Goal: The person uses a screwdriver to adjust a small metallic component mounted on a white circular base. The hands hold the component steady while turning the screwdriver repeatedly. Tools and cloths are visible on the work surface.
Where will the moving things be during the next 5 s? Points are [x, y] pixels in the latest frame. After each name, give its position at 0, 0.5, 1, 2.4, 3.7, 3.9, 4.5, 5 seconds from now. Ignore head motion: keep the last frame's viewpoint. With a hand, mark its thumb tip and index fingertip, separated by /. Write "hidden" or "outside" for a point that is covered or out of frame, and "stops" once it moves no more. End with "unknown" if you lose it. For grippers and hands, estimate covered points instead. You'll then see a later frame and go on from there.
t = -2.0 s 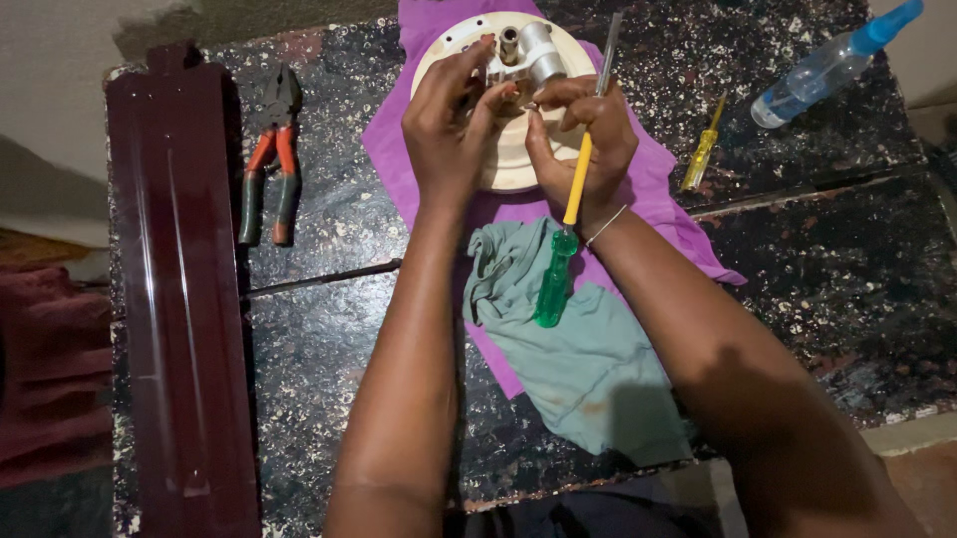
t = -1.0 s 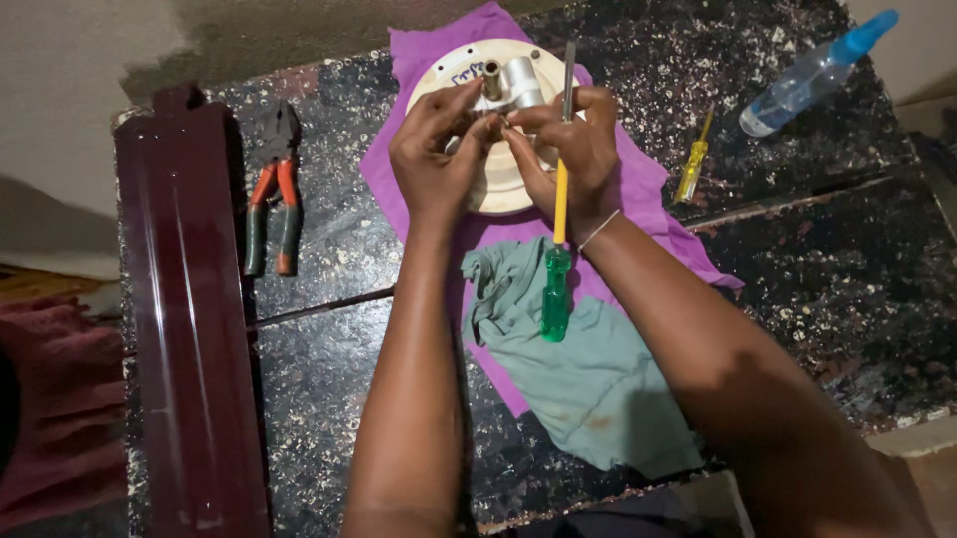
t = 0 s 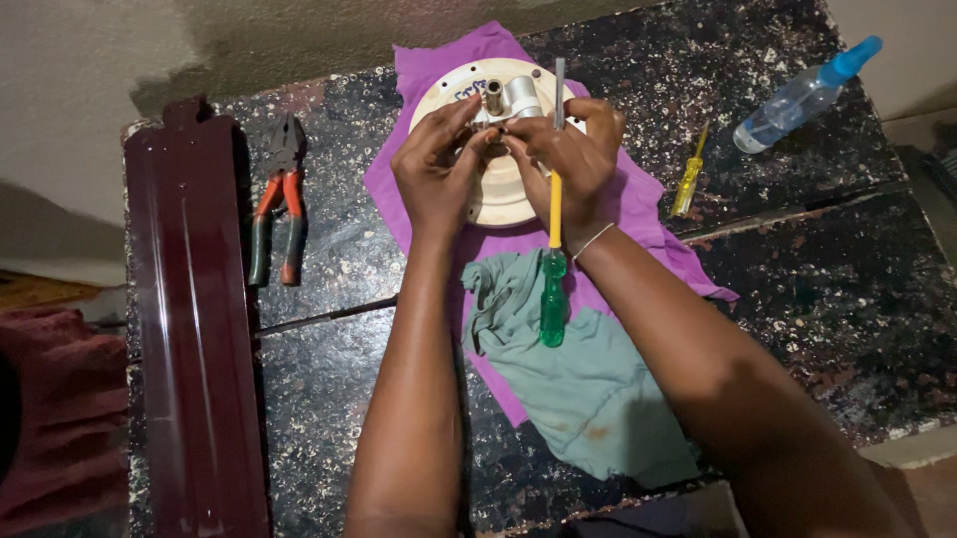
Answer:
large screwdriver with green handle and yellow shaft: [555, 217] [553, 220] [555, 212] [548, 218] [587, 244] [568, 248] stops
right hand: [508, 139]/[524, 138] [508, 146]/[517, 142] [507, 144]/[520, 136] [525, 150]/[515, 132] [534, 172]/[546, 169] [529, 171]/[535, 166] stops

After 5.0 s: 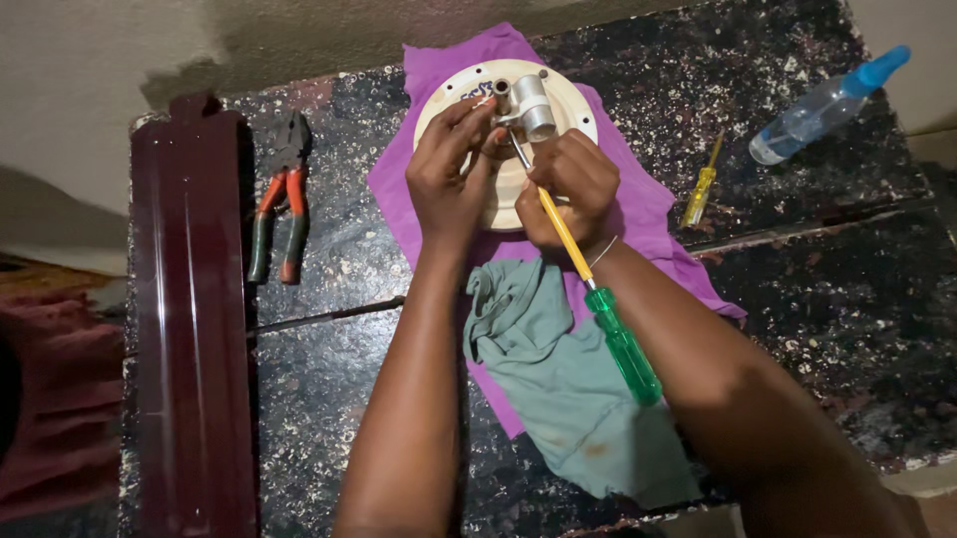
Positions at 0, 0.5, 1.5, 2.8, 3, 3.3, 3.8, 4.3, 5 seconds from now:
large screwdriver with green handle and yellow shaft: [577, 260] [582, 245] [552, 296] [616, 254] [599, 256] [586, 238] [602, 256] [595, 251] [595, 252]
right hand: [532, 179]/[542, 177] [541, 156]/[539, 144] [498, 234]/[496, 220] [600, 230]/[570, 229] [567, 204]/[555, 177] [550, 185]/[561, 164] [556, 195]/[568, 196] stops

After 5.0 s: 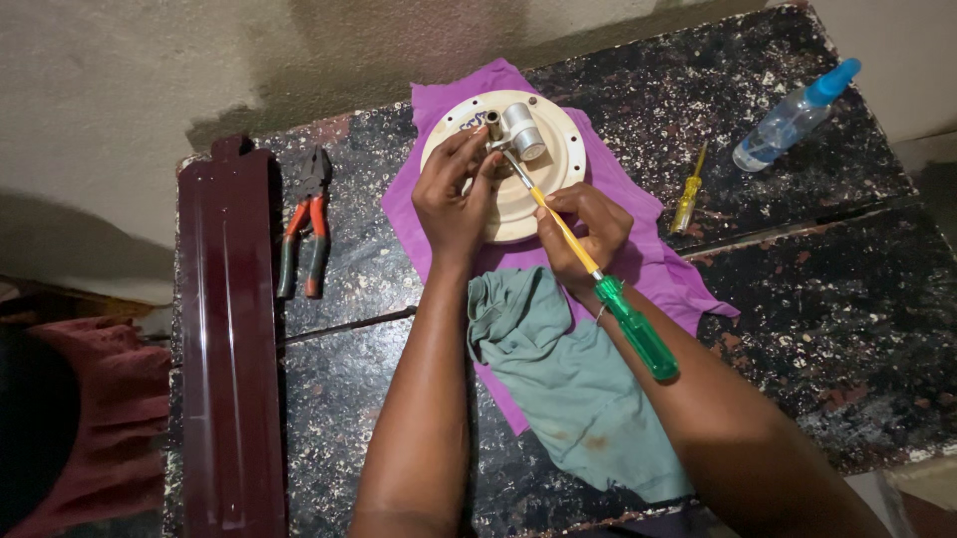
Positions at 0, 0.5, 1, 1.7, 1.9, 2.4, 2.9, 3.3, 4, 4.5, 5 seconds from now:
large screwdriver with green handle and yellow shaft: [586, 260] [573, 268] [594, 255] [582, 260] [579, 264] [563, 270] [571, 271] [573, 268] [562, 268] [576, 264] [572, 274]
right hand: [543, 208]/[553, 206] [537, 215]/[544, 209] [548, 204]/[557, 203] [543, 208]/[550, 203] [540, 212]/[547, 207] [529, 218]/[532, 212] [517, 222]/[521, 205] [532, 206]/[542, 186] [525, 216]/[524, 203] [530, 210]/[532, 201] [533, 217]/[531, 209]

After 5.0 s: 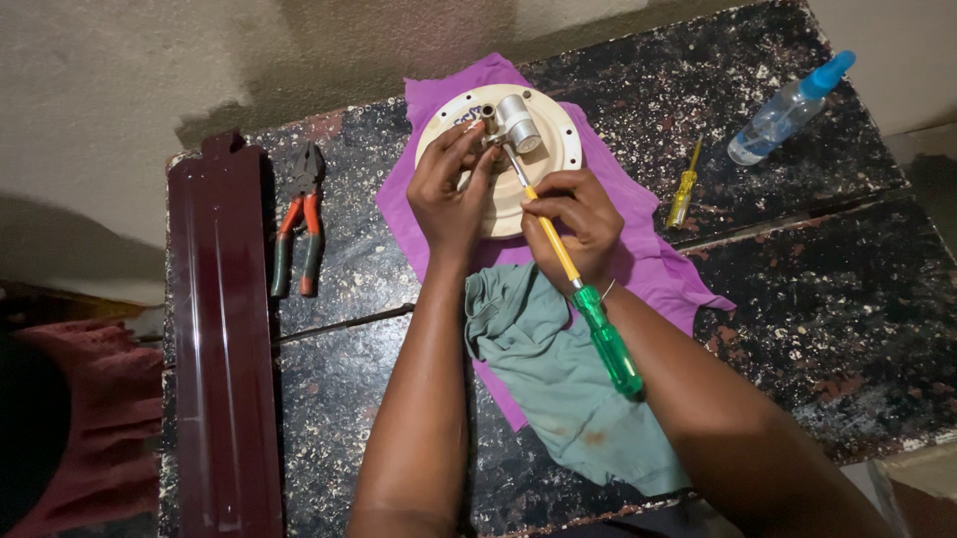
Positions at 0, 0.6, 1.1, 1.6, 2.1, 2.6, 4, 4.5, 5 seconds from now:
large screwdriver with green handle and yellow shaft: [570, 269] [563, 268] [564, 267] [579, 260] [572, 264] [593, 258] [578, 262] stops
right hand: [530, 212]/[528, 203] [526, 214]/[524, 206] [528, 218]/[524, 206] [532, 208]/[531, 201] [528, 209]/[525, 200] [539, 193]/[529, 189] [528, 197]/[542, 169] [529, 200]/[542, 194] [533, 198]/[544, 197]

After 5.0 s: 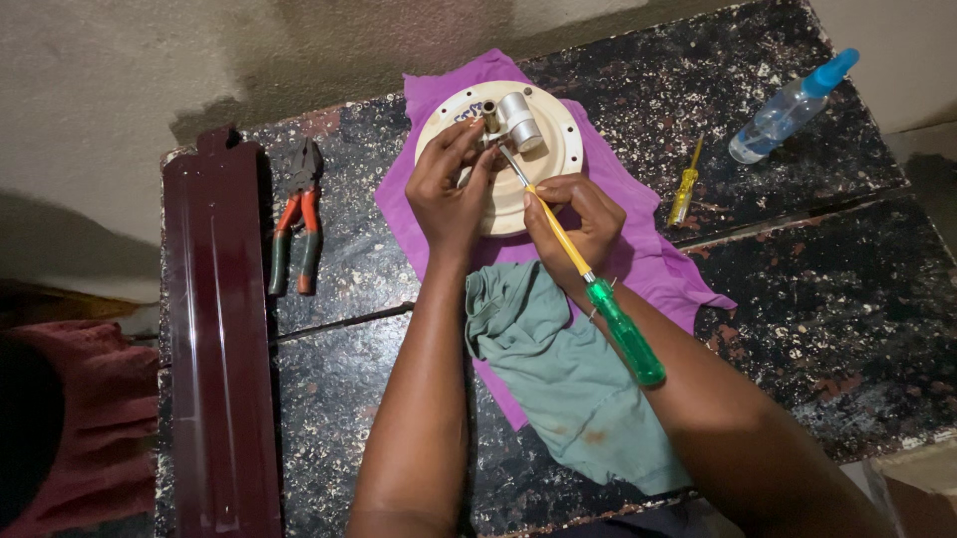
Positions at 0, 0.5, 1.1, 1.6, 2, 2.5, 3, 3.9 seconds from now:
large screwdriver with green handle and yellow shaft: [579, 262] [604, 250] stops
right hand: [532, 194]/[543, 194] [550, 182]/[556, 191] stops

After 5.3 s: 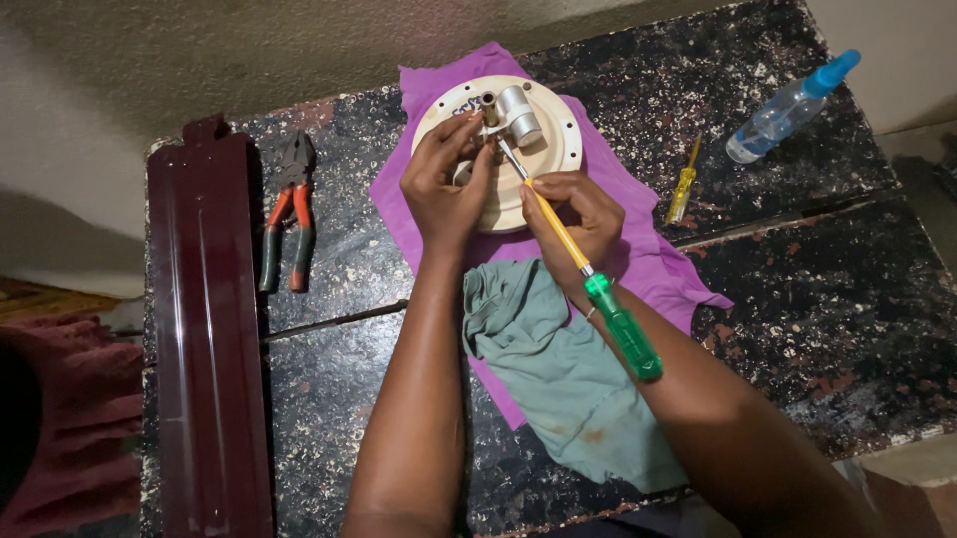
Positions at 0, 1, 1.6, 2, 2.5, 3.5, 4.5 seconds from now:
large screwdriver with green handle and yellow shaft: [577, 257] [573, 256] [606, 273] [571, 249] [557, 250] [585, 269] [593, 228]
right hand: [528, 189]/[536, 185] [520, 201]/[520, 186] [537, 206]/[533, 222] [550, 174]/[545, 158] [525, 184]/[533, 176] [543, 196]/[536, 170] [566, 147]/[566, 140]

